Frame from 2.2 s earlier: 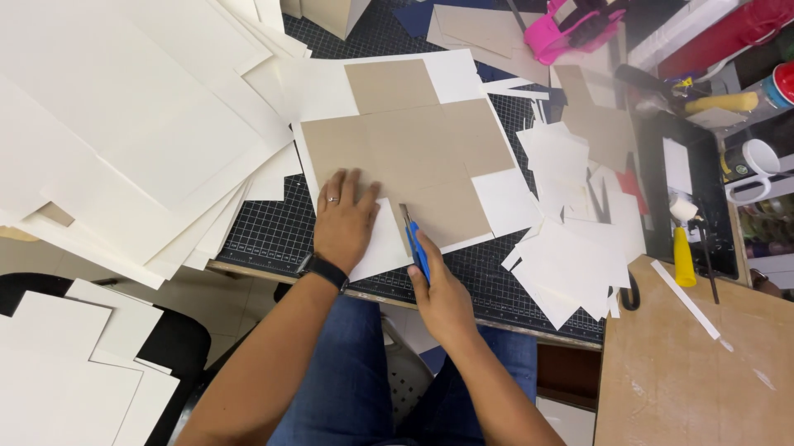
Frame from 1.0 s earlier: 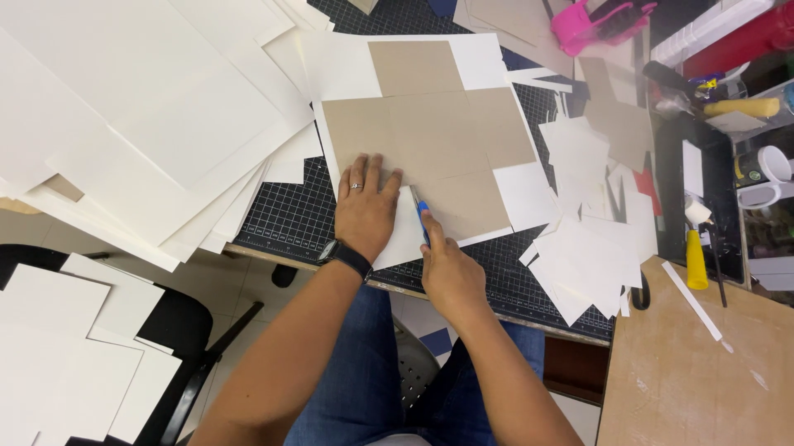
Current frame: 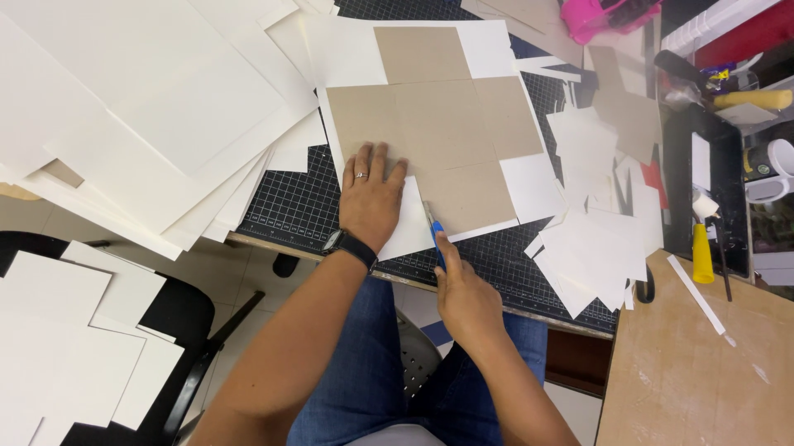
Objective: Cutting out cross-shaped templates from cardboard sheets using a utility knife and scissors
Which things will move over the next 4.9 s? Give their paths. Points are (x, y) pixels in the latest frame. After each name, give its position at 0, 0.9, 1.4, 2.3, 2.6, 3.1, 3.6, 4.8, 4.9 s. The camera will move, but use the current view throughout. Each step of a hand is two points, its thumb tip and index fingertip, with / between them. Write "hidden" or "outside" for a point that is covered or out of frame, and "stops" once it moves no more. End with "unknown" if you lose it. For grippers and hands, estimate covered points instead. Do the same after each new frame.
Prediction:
blue utility knife: (437, 235) (452, 282) (494, 264) (536, 241) (537, 242) (540, 241) (534, 163) (457, 221) (458, 222)
cross-shaped cardboard template on white sheet: (440, 127) (444, 126) (441, 126) (444, 140) (440, 139) (439, 137) (394, 128) (380, 134) (384, 133)
right hand: (440, 271)/(440, 239) (455, 321)/(457, 278) (477, 287)/(497, 256) (529, 240)/(529, 238) (530, 243)/(524, 237) (535, 239)/(529, 233) (522, 163)/(524, 162) (451, 242)/(463, 206) (451, 242)/(462, 205)

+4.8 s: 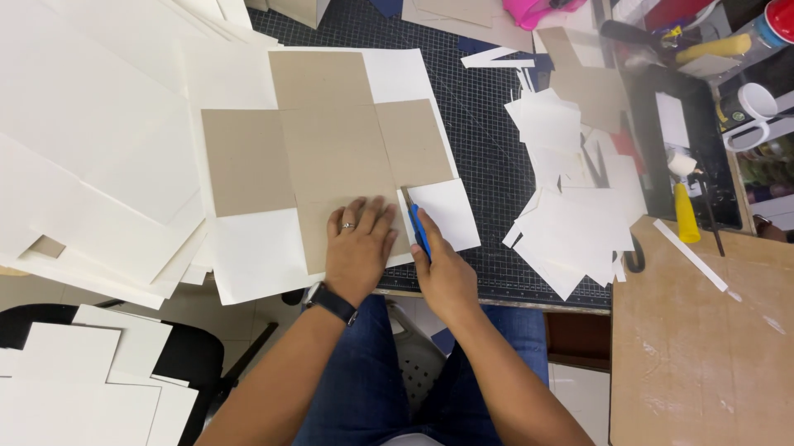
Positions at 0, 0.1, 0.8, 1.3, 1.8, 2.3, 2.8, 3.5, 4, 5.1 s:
blue utility knife: (418, 225) (419, 226) (413, 224) (412, 234) (423, 272) (434, 310) (467, 274) (494, 219) (452, 164) (450, 183)
cross-shaped cardboard template on white sheet: (335, 155) (338, 154) (337, 151) (336, 152) (335, 154) (334, 156) (335, 153) (328, 172) stops
white square paper offcut: hidden hidden hidden hidden (438, 222) (438, 222) (456, 221) (512, 208) stops
left hand: (395, 235)/(394, 208) (395, 232)/(394, 208) (395, 231)/(394, 208) (393, 231)/(391, 208) (392, 231)/(390, 210) (394, 229)/(390, 208) (399, 231)/(404, 219) (418, 183)/(425, 163) (417, 172)/(420, 155) (426, 170)/(424, 154)
right hand: (414, 247)/(422, 210) (414, 247)/(421, 209) (411, 247)/(416, 211) (412, 259)/(414, 226) (424, 303)/(424, 264) (433, 337)/(435, 292) (467, 302)/(471, 259) (488, 239)/(500, 209) (445, 180)/(454, 152) (445, 203)/(450, 178)

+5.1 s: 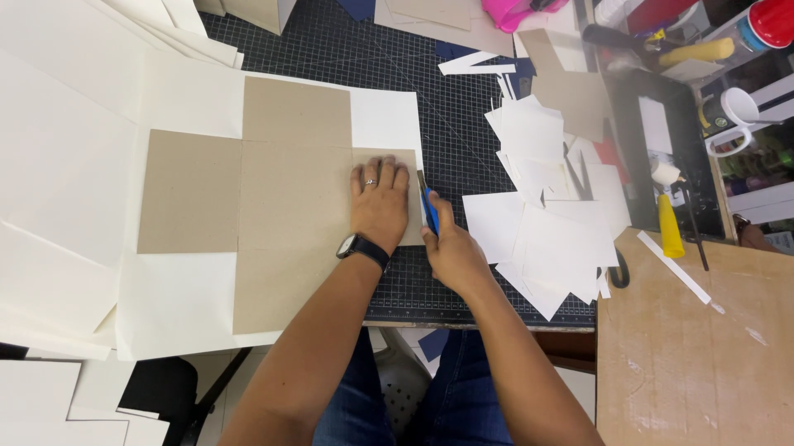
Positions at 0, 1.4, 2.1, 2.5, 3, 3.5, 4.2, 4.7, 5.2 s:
blue utility knife: (429, 208) (458, 301) (507, 259) (403, 278) (363, 277) (356, 273) (367, 284) (386, 307) (402, 333)
cross-shaped cardboard template on white sheet: (294, 196) (294, 197) (319, 192) (354, 172) (355, 168) stops
left hand: (405, 189)/(402, 171) (398, 195)/(402, 179) (339, 294)/(336, 273) (353, 252)/(360, 238) (323, 235)/(327, 228) (322, 236)/(325, 228) stops
right hand: (424, 230)/(429, 201) (450, 320)/(461, 275) (494, 276)/(512, 247) (397, 306)/(407, 260) (362, 299)/(362, 254) (359, 302)/(359, 258) (374, 318)/(373, 276) (394, 344)/(390, 298) (410, 370)/(406, 320)

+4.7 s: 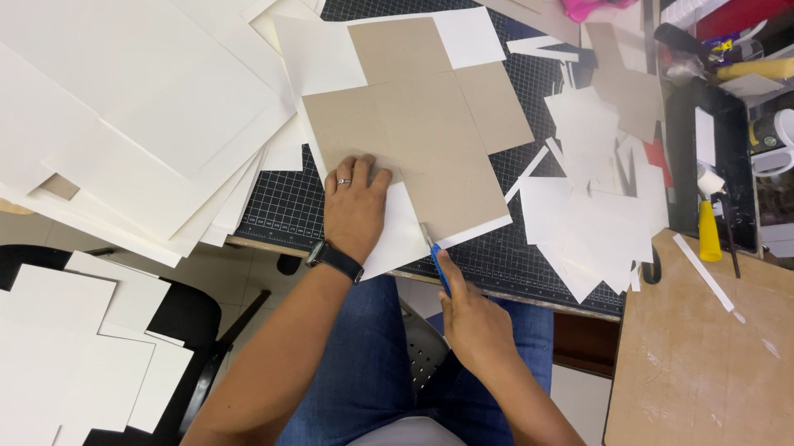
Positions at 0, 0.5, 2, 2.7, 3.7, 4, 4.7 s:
blue utility knife: (438, 261) (450, 288) (529, 217) (452, 213) (417, 219) (418, 227) (424, 283)
cross-shaped cardboard template on white sheet: (428, 124) (429, 122) (396, 136) (346, 129) stops
left hand: (379, 188)/(385, 175) (381, 187)/(386, 174) (273, 105)/(257, 105) (386, 229)/(389, 211) (400, 209)/(400, 191) stops
right hand: (441, 297)/(443, 254) (454, 323)/(455, 276) (518, 214)/(523, 209) (439, 233)/(463, 196) (416, 251)/(421, 207) (420, 262)/(421, 218) (425, 323)/(428, 273)

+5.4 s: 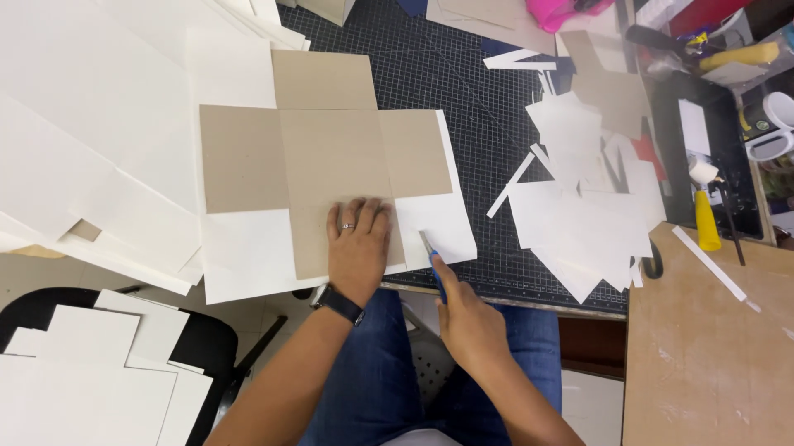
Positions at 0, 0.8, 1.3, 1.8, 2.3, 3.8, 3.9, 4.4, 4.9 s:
blue utility knife: (435, 268) (472, 160) (454, 137) (448, 137) (456, 159) (503, 207) (496, 198) (498, 165) (552, 221)
cross-shaped cardboard template on white sheet: (335, 156) (332, 162) (330, 161) (329, 163) (329, 162) (329, 161) (330, 158) (346, 154) (371, 146)
white square paper offcut: (435, 230) (531, 221) stops
thin white paper strip: hidden hidden hidden hidden (445, 149) (474, 135) (472, 126) (472, 132) (514, 132)
left hand: (388, 226)/(386, 209) (425, 147)/(428, 134) (425, 147)/(427, 136) (431, 148)/(427, 137) (432, 147)/(427, 138) (430, 146)/(429, 136) (430, 148)/(431, 139) (336, 245)/(337, 229) (378, 226)/(381, 214)
right hand: (442, 305)/(442, 259) (465, 174)/(474, 140) (448, 150)/(450, 118) (447, 154)/(445, 125) (456, 182)/(454, 152) (496, 233)/(500, 198) (490, 223)/(494, 188) (490, 186)/(494, 156) (541, 229)/(557, 202)

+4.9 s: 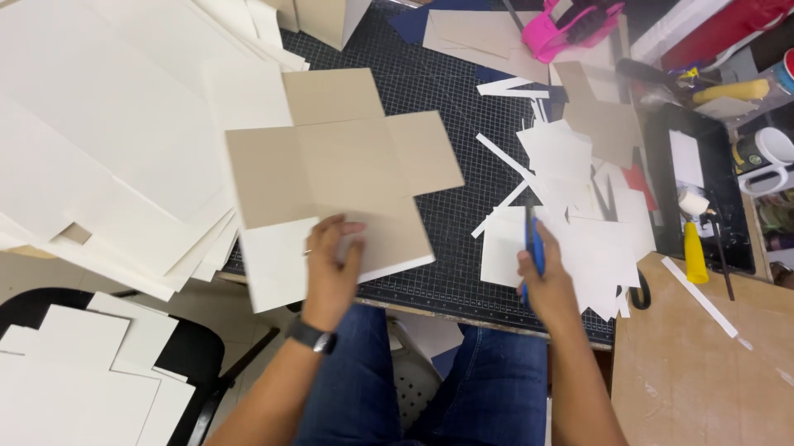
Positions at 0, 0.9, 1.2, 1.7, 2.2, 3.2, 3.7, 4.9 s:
blue utility knife: (532, 245) (380, 234) (377, 232) (375, 224) (388, 238) (414, 277) (454, 274) (496, 270)
cross-shaped cardboard template on white sheet: (355, 165) (376, 143) (378, 144) (374, 145) (375, 143) (379, 142) (380, 143) (392, 180)
left hand: (358, 243)/(361, 230) (349, 203)/(352, 196) (349, 204)/(351, 198) (346, 204)/(350, 198) (347, 204)/(350, 198) (347, 205)/(351, 197) (318, 149)/(314, 132) (333, 109)/(320, 97)
right hand: (521, 253)/(538, 227) (381, 253)/(378, 217) (381, 251)/(378, 216) (385, 251)/(379, 219) (399, 273)/(393, 239) (427, 319)/(418, 279) (449, 293)/(461, 255) (499, 262)/(520, 248)

